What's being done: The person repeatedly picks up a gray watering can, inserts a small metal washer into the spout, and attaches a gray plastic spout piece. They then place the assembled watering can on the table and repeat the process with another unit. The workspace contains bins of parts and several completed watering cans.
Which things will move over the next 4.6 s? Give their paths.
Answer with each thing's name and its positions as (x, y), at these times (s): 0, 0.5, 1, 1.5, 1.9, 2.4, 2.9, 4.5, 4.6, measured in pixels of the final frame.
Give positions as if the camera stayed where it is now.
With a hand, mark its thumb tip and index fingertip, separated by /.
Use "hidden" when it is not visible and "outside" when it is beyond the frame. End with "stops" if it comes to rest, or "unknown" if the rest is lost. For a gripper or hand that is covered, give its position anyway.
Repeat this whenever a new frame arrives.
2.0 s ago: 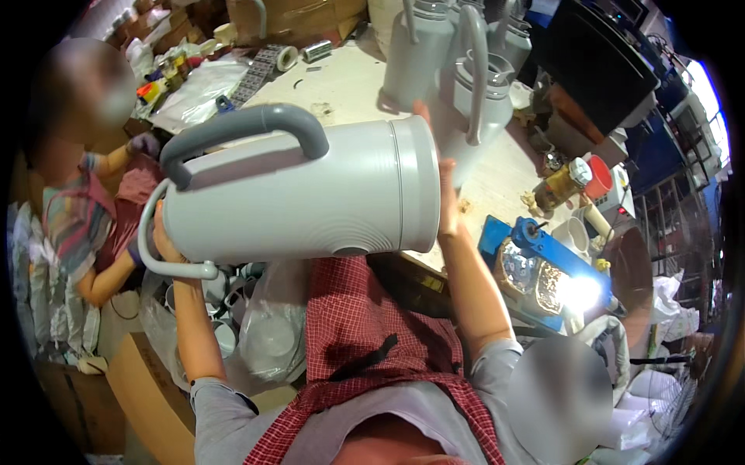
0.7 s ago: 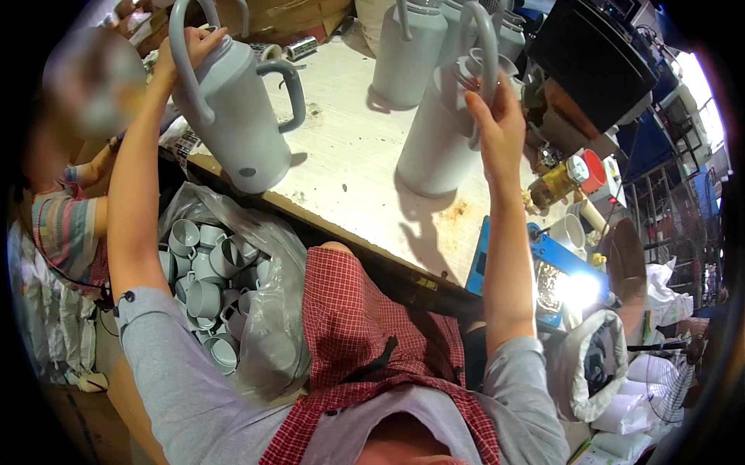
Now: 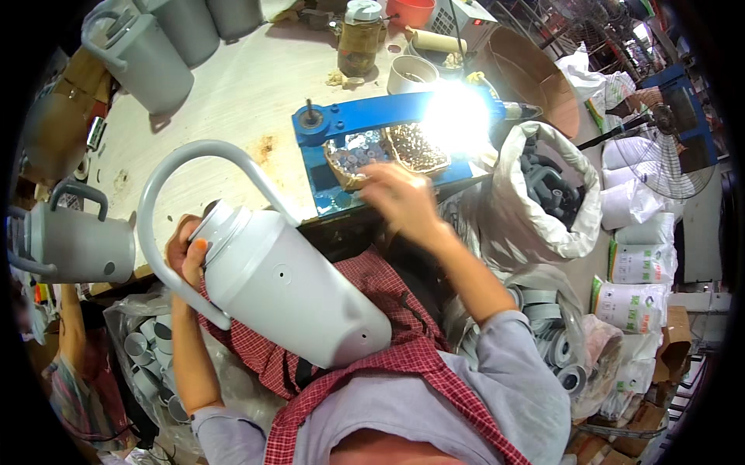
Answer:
gray plastic jug with loop handle: (291, 288) (293, 272) (265, 268) (268, 278) (262, 286) (234, 263) (235, 220) (383, 121) (386, 123)
left hand: (203, 237)/(209, 238) (215, 233)/(204, 246) (196, 252)/(194, 259) (190, 258)/(187, 273) (157, 273)/(161, 293) (121, 312)/(134, 291) (132, 300)/(141, 284) (257, 158)/(274, 164) (254, 160)/(271, 167)
right hand: (367, 190)/(364, 169) (429, 144)/(429, 137) (326, 94)/(330, 85) (328, 95)/(333, 85) (374, 147)/(371, 131) (387, 142)/(381, 138) (343, 88)/(330, 70) (495, 136)/(493, 127) (493, 138)/(491, 129)

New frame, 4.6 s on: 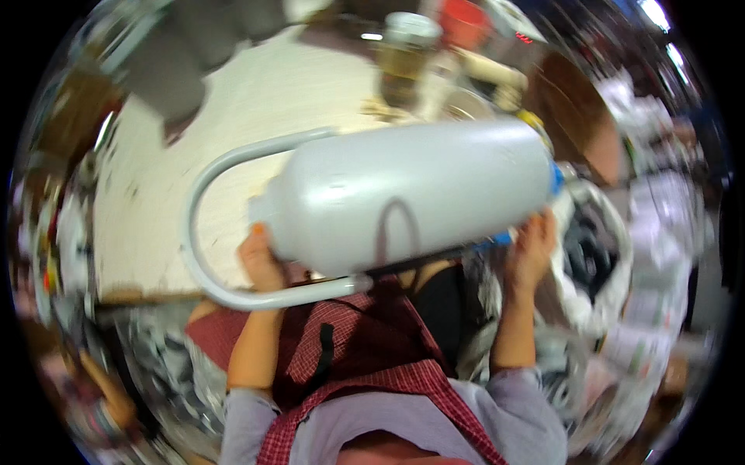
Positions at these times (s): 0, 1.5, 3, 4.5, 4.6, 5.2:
gray plastic jug with loop handle: (405, 195) (400, 194) (347, 213) (214, 267) (207, 267) (226, 253)
dark gray plastic side handle: hidden (499, 155) (378, 165) (69, 261) (67, 270) (118, 222)
left hand: (253, 226)/(273, 229) (287, 226)/(293, 219) (311, 235)/(314, 215) (151, 378)/(142, 348) (152, 380)/(143, 352) (143, 351)/(144, 327)
right hand: (528, 215)/(527, 201) (506, 263)/(485, 249) (389, 183)/(353, 151) (450, 224)/(447, 218) (456, 222)/(455, 214) (355, 179)/(359, 170)

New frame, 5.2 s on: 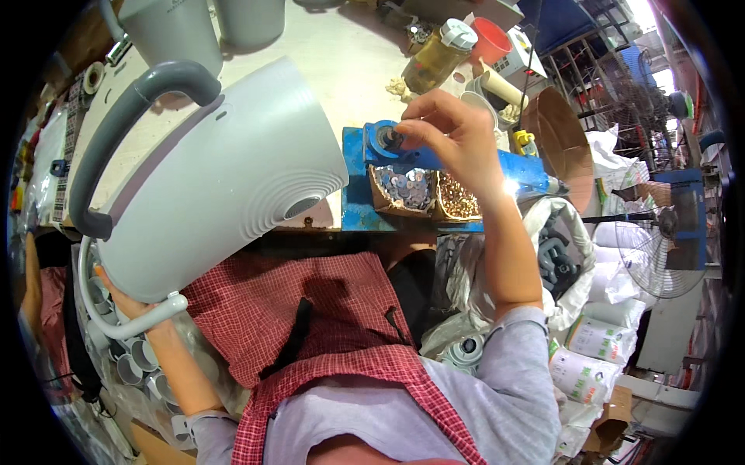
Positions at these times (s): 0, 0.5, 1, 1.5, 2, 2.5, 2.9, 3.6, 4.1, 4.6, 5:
gray plastic jug with loop handle: (221, 186) (235, 195) (232, 201) (259, 193) (270, 188) (324, 165) (326, 162) (318, 171) (310, 164) (330, 170) (199, 212)
dark gray plastic side handle: (119, 122) (142, 120) (148, 137) (192, 120) (194, 108) (286, 83) (295, 81) (298, 79) (301, 62) (212, 24) (115, 147)
round gray plastic base cap: hidden hidden hidden hidden hidden hidden hidden hidden hidden (516, 366) (473, 344)
left hand: (102, 277)/(110, 250) (105, 270)/(119, 244) (108, 276)/(122, 252) (116, 251)/(136, 227) (113, 244)/(134, 220) (143, 191)/(175, 176) (148, 181)/(181, 177) (147, 178)/(179, 177) (145, 178)/(169, 176) (138, 188)/(152, 171) (126, 231)/(139, 212)
right hand: (405, 125)/(408, 120) (410, 131)/(416, 111) (409, 188)/(408, 183) (426, 128)/(421, 112) (429, 139)/(425, 118) (454, 163)/(470, 131) (456, 146)/(472, 111) (414, 108)/(408, 67) (395, 112)/(394, 80) (435, 203)/(464, 169) (461, 363)/(460, 350)

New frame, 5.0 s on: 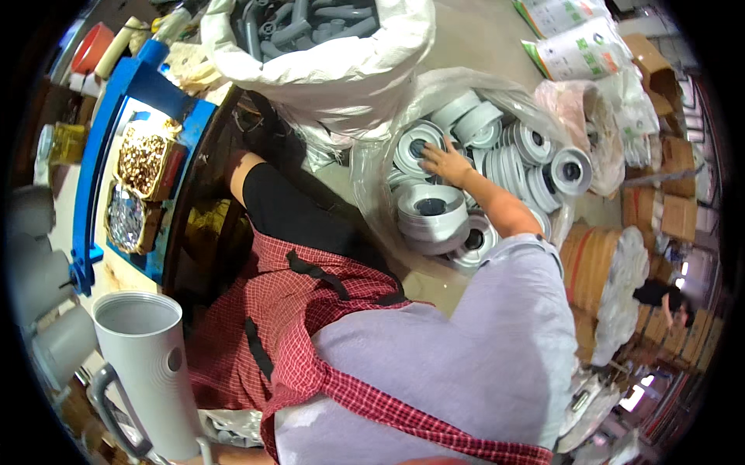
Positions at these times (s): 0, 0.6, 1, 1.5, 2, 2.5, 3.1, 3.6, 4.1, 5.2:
gray plastic jug with loop handle: (149, 374) (210, 303) (155, 375) (177, 445) outside (133, 459) (118, 446) hidden hidden hidden
gray plastic jug with loop handle: (64, 345) (64, 345) (64, 345) (64, 345) (64, 345) (65, 358) (216, 369) (217, 361) (206, 351) (190, 342)
dark gray plastic side handle: (107, 418) (131, 336) (122, 417) (164, 464) (107, 453) (100, 434) (90, 430) hidden hidden hidden
round gray plastic base cap: (419, 149) (284, 185) (100, 446) (124, 454) (149, 457) (155, 453) hidden hidden hidden hidden
left hand: (147, 427)/(145, 410) (178, 396)/(179, 377) (193, 439)/(184, 420) outside unknown
right hand: (440, 170)/(424, 162) (354, 189)/(343, 140) (175, 362)/(108, 324) (130, 408)/(112, 369) unknown

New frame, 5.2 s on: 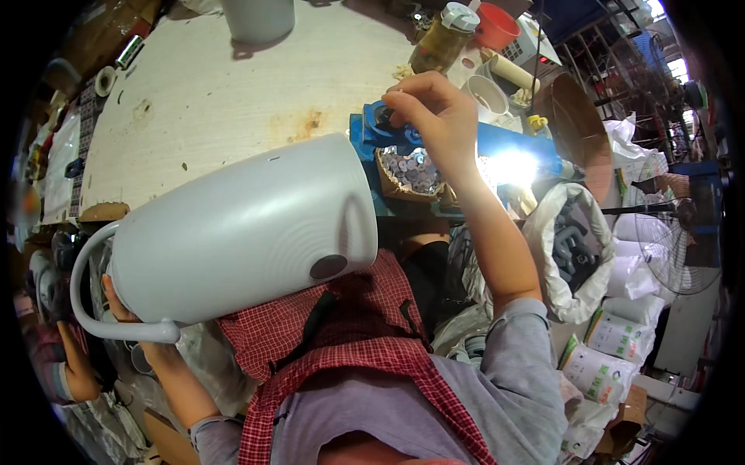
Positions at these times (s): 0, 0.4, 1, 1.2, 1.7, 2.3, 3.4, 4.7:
gray plastic jug with loop handle: (244, 232) (246, 223) (240, 213) (247, 205) (245, 198) (406, 133) (418, 138) (406, 137)
small metal washer: hidden hidden hidden (443, 123) (402, 92) hidden hidden hidden
left hand: (124, 289)/(104, 271) (131, 289)/(111, 270) (116, 287)/(119, 266) (115, 272)/(123, 256) (117, 272)/(119, 253) (246, 143)/(262, 150) (258, 140)/(275, 129) (334, 172)/(333, 144)
right hand: (391, 96)/(391, 94) (401, 102)/(399, 84) (427, 177)/(425, 168) (453, 135)/(449, 121) (424, 105)/(414, 86) (533, 175)/(529, 163) (521, 202)/(528, 192) (444, 112)/(443, 71)

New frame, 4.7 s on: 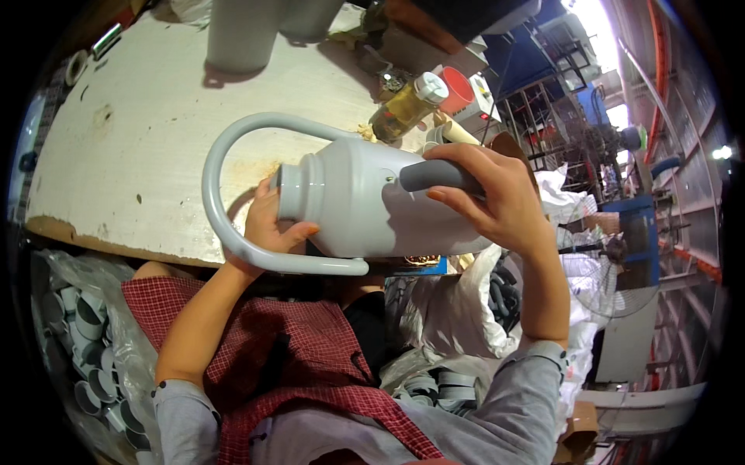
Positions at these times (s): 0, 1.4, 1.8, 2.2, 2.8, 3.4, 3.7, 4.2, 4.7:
gray plastic jug with loop handle: (378, 200) (378, 199) (382, 199) (338, 195) (236, 216) (193, 225) (213, 246) (219, 247) (214, 258)
dark gray plastic side handle: (442, 176) (415, 164) (404, 126) (348, 61) (185, 89) (90, 115) (115, 151) (128, 139) (128, 151)
small copper rivet: hidden hidden hidden hidden hidden hidden (432, 232) (361, 175) (365, 162)
left hand: (319, 231)/(313, 200) (319, 218)/(317, 195) (289, 181)/(285, 180) (183, 166)/(197, 161) (87, 266)/(109, 233) (75, 303)/(79, 272) (83, 312)/(93, 283) (79, 305)/(93, 275) (76, 307)/(91, 277)
right hand: (438, 196)/(442, 160) (406, 190)/(424, 155) (445, 201)/(470, 161) (352, 389)/(352, 392) (431, 283)/(432, 280) (429, 232)/(434, 231) (440, 234)/(444, 226) (381, 178)/(389, 175) (385, 237)/(385, 233)

